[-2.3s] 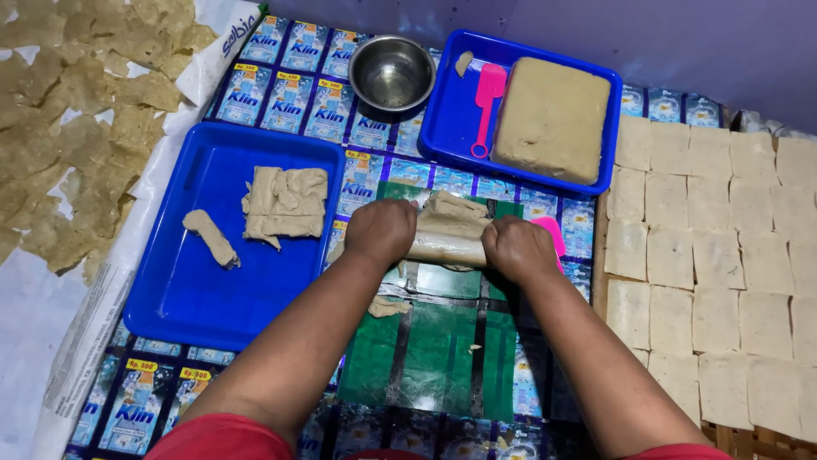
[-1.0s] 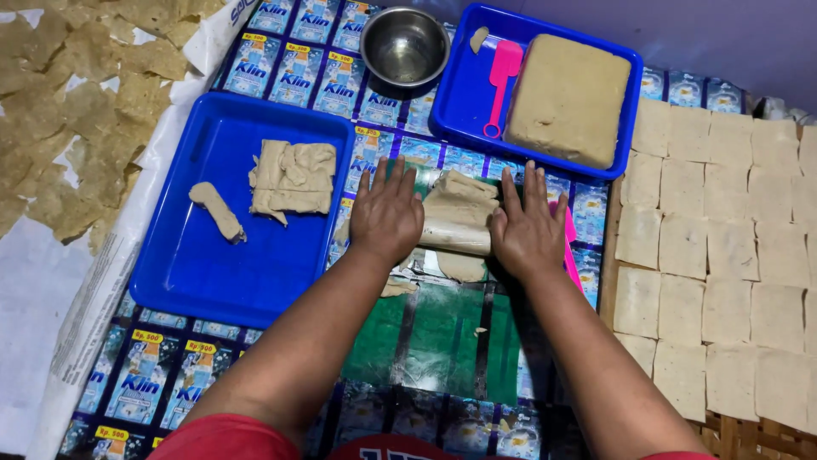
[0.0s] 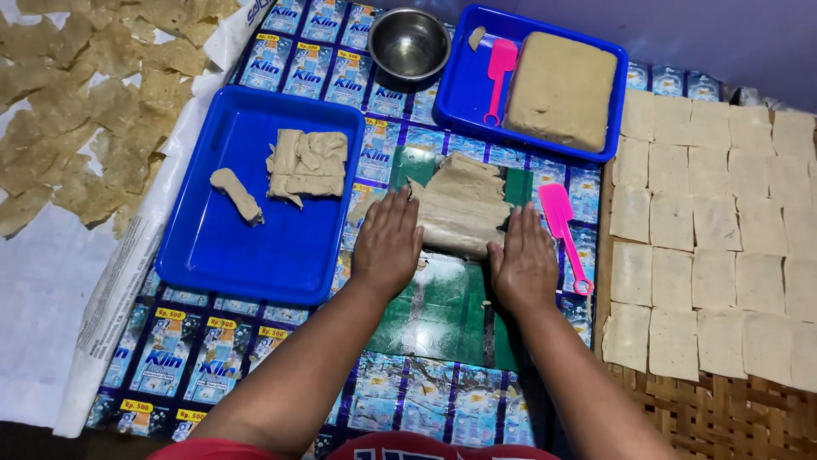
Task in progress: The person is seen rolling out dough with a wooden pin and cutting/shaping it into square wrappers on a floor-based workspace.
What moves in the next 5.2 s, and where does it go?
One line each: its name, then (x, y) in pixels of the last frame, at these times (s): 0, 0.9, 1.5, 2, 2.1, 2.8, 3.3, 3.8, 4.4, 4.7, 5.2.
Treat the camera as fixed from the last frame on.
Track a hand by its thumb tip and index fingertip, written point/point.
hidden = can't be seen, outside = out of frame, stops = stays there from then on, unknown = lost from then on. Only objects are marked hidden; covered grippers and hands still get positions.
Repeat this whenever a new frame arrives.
wooden rolling pin: (452, 239) (457, 224) (453, 220) (445, 234) (443, 243) (441, 209) (431, 210) (432, 208) (428, 234) stops
small dough scrap: (402, 264) (402, 264) (402, 264) (402, 264) (402, 264) (402, 264) (394, 274) (417, 236) (407, 261) stops
left hand: (420, 229)/(415, 201) (435, 193)/(428, 164) (435, 184)/(429, 159) (417, 220)/(412, 199) (413, 235)/(410, 211) (426, 159)/(411, 134) (395, 282)/(392, 273) (441, 253)/(416, 225) (396, 222)/(393, 195) (394, 245)/(390, 212) (397, 228)/(390, 204)
right hand: (490, 244)/(516, 209) (495, 218)/(514, 193) (489, 202)/(511, 177) (486, 226)/(495, 201) (483, 238)/(494, 210) (479, 164)/(494, 136) (472, 165)/(490, 137) (475, 164)/(495, 135) (470, 225)/(483, 190) (464, 250)/(483, 214) (465, 234)/(485, 206)

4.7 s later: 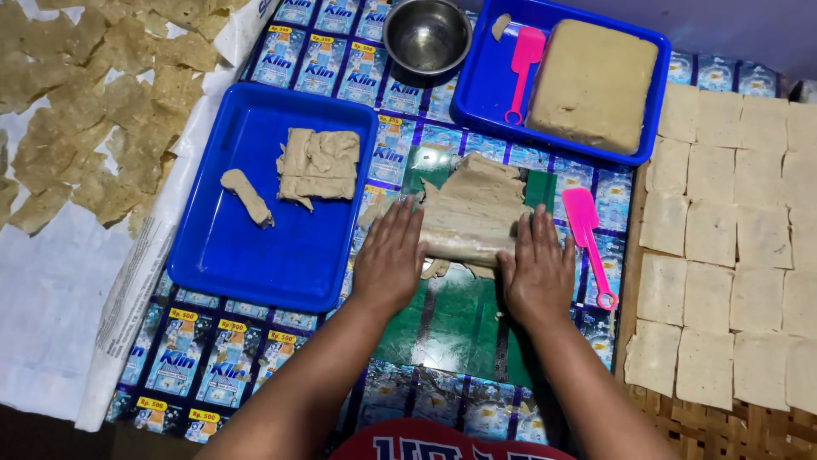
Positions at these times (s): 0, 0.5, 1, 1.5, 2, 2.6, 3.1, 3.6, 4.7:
wooden rolling pin: (460, 247) (462, 241) (461, 224) (464, 211) (462, 234) (465, 261) (461, 254) (473, 228) (469, 214)
left hand: (424, 246)/(421, 209) (429, 227)/(421, 200) (429, 190)/(418, 168) (427, 165)/(421, 137) (427, 227)/(416, 196) (422, 220)/(423, 191) (420, 212)/(421, 186) (438, 148)/(430, 125) (451, 178)/(446, 148)
right hand: (500, 252)/(523, 215) (503, 235)/(526, 204) (503, 199)/(522, 163) (504, 173)/(531, 135) (502, 237)/(538, 204) (515, 224)/(534, 196) (519, 223)/(537, 196) (530, 166)/(555, 139) (511, 181)/(525, 149)

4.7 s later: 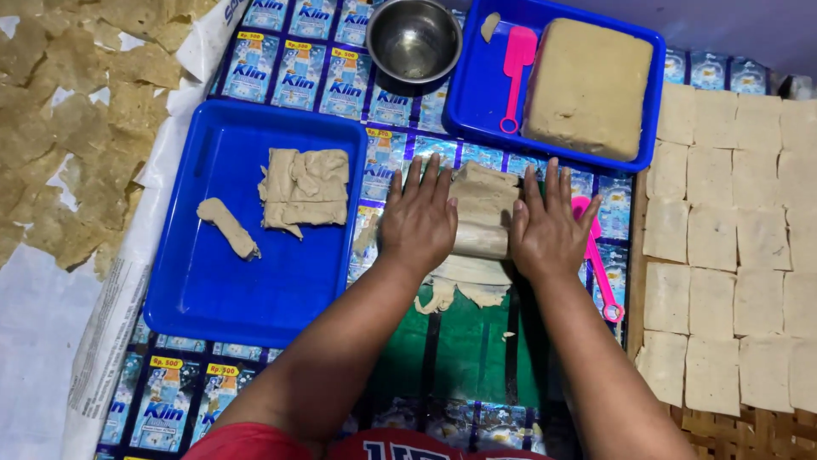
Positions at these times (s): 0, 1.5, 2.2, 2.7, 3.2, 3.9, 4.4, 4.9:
wooden rolling pin: (475, 239) (461, 372) stops
pink plastic spatula: (595, 256) (593, 228) (609, 249) (567, 238) (507, 236) (595, 292) (551, 284) (509, 264)
left hand: (455, 202)/(447, 169) (415, 374)/(425, 343) (428, 379)/(429, 342) (427, 376)/(430, 341) (425, 379)/(428, 341) (434, 377)/(433, 343) (431, 375)/(430, 341) (425, 366)/(426, 336)
right hand: (518, 203)/(530, 168) (584, 229)/(612, 228) (566, 250)/(563, 239) (516, 241)/(518, 236) (451, 243)/(462, 234) (547, 288)/(544, 284) (498, 288)/(502, 283) (491, 270)/(498, 261)

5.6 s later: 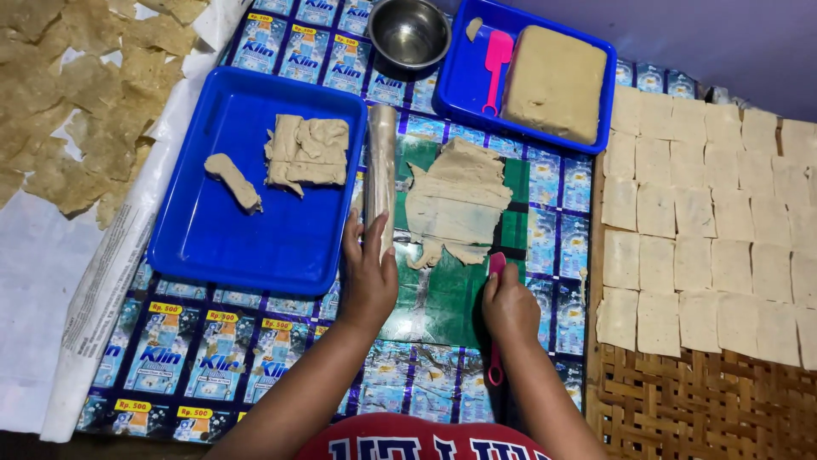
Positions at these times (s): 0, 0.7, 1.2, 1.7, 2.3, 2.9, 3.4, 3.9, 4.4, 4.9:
pink plastic spatula: (497, 313) (498, 254) (449, 303) (454, 310) (457, 308) (440, 293) (435, 281) (437, 256) (509, 266) (512, 254)
left hand: (390, 250)/(386, 215) (386, 264)/(392, 234) (385, 264)/(389, 234) stops
right hand: (491, 278)/(502, 281) (497, 220)/(507, 223) (452, 268)/(461, 269) (452, 275)/(461, 278) (461, 273)/(469, 279) (440, 256)/(449, 262) (435, 243)/(445, 248) (438, 222)/(450, 223) (508, 255)/(515, 262) (516, 267)/(512, 246)

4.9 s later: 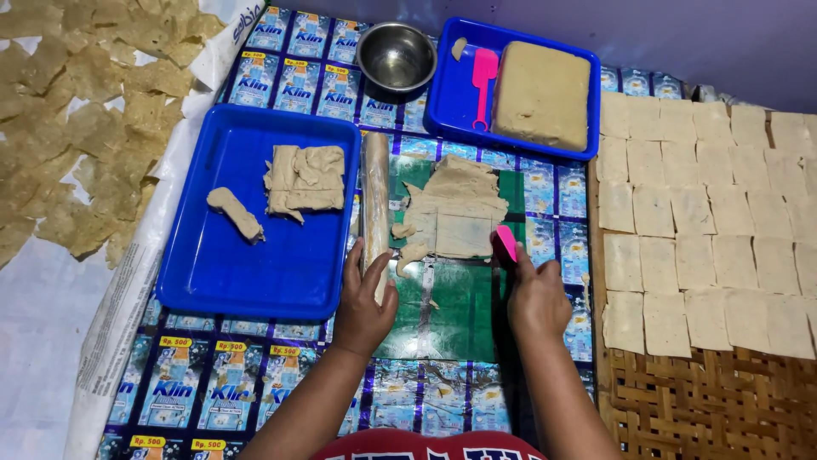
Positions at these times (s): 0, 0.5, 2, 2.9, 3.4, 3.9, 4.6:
pink plastic spatula: (517, 262) (541, 231) (524, 263) (475, 256) (491, 256) stops
square dough wrapper: (463, 236) (463, 236) (463, 236) (470, 236) (438, 231) (481, 266) (595, 337)
left hand: (390, 281)/(392, 253) (390, 281)/(392, 252) (388, 280)/(394, 255) (431, 214)/(450, 223) (431, 217)/(429, 216) (467, 244)/(472, 244) (571, 309)/(562, 313)
right hand: (522, 274)/(517, 254) (537, 231)/(523, 214) (524, 258)/(520, 267) (479, 265)/(481, 268) (493, 282)/(500, 257) (529, 252)/(493, 249) (617, 335)/(613, 332)

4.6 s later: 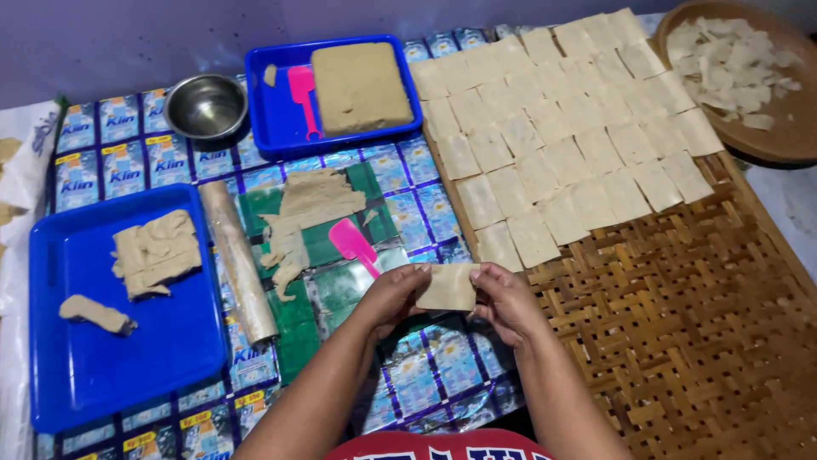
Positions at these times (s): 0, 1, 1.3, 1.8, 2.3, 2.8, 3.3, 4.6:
square dough wrapper: (447, 287) (538, 288) (596, 283) (729, 198) (712, 145) (713, 156) (715, 151) hidden
left hand: (427, 271)/(429, 276) (532, 285)/(530, 282) (565, 285)/(562, 281) (589, 284)/(589, 289) (572, 286)/(576, 289) (568, 287)/(573, 292) (514, 284)/(520, 287) (290, 301)/(273, 268)
right hand: (473, 276)/(471, 274) (544, 279)/(541, 274) (605, 280)/(599, 276) (753, 197)/(741, 197) (735, 156)/(732, 156) (735, 171)/(733, 168) (595, 255)/(593, 247) (382, 272)/(367, 245)

